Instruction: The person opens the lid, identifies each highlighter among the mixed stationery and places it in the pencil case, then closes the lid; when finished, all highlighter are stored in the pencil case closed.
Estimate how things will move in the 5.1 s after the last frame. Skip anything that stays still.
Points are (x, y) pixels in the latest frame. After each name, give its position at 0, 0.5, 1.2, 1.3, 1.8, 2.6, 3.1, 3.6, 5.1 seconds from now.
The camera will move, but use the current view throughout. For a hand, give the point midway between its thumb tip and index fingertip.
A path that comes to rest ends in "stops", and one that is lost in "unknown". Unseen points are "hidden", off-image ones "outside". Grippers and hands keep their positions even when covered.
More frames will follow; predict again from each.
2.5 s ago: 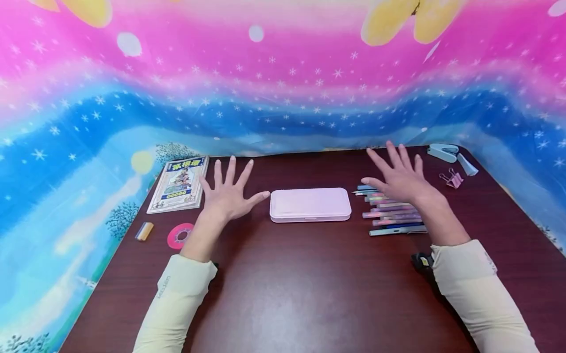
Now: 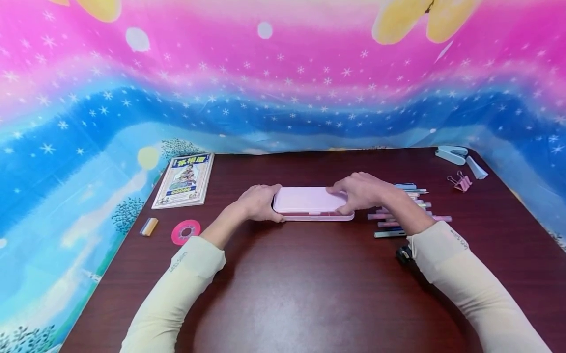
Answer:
pink pencil case: (313, 203) (314, 201) (316, 193) stops
right hand: (326, 202) (329, 186) (330, 160) (329, 164) (336, 173) (334, 176) (342, 167) (392, 181) (435, 217)

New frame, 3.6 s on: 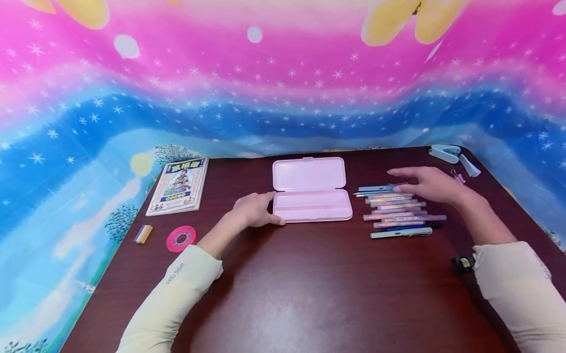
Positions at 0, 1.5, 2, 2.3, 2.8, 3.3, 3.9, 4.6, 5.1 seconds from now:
pink highlighter: (422, 219) (421, 218) (383, 193) (353, 190) (322, 196) (306, 200) (297, 203) stops
right hand: (386, 181) (430, 216) (398, 194) (371, 191) (334, 194) (316, 196) (306, 201) (320, 194) (371, 185)

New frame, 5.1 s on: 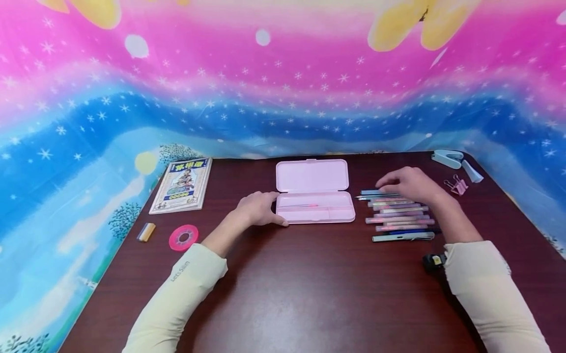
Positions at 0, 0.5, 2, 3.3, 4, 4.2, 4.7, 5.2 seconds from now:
orange highlighter: (395, 205) (395, 205) (378, 203) (319, 194) (306, 202) stops
right hand: (374, 188) (407, 201) (395, 202) (333, 193) (317, 201) (316, 202) (329, 196) (384, 194)

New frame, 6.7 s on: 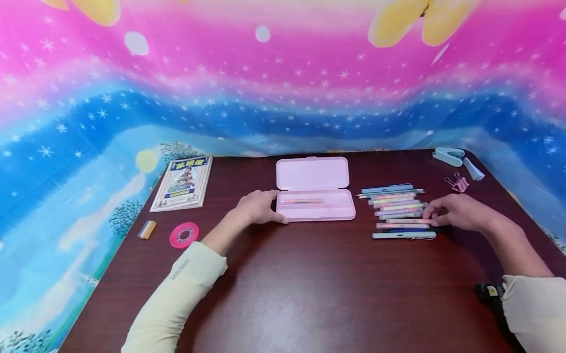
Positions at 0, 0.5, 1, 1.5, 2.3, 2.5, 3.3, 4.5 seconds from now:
peach highlighter: (409, 221) (390, 199) (348, 190) (330, 196) (305, 194) stops
right hand: (421, 221) (401, 201) (361, 192) (341, 194) (315, 194) (312, 195) (368, 189) (420, 203)

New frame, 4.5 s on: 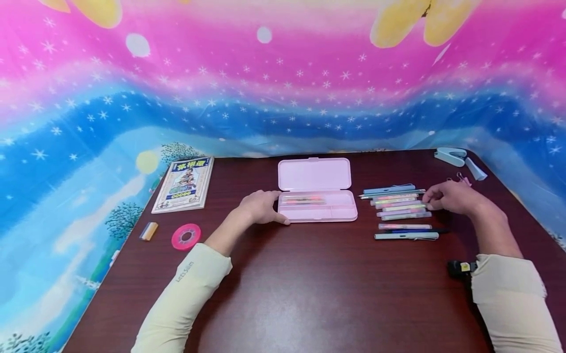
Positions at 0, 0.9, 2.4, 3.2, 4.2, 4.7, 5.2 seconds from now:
yellow highlighter: (405, 207) (401, 204) (309, 194) (303, 195) stops
right hand: (422, 204) (416, 200) (320, 192) (338, 185) (421, 210) (418, 216) (417, 218)

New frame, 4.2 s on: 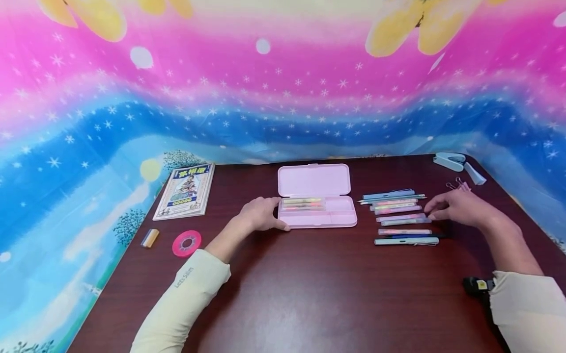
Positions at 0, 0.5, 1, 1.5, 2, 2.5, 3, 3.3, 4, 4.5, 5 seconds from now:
pale green highlighter: (405, 223) (405, 223) (403, 225) (385, 206) (345, 200) (311, 213) (302, 218) stops
right hand: (420, 215) (418, 220) (417, 223) (399, 207) (357, 201) (323, 212) (311, 216) (312, 219) (355, 204) (405, 211) (407, 221)

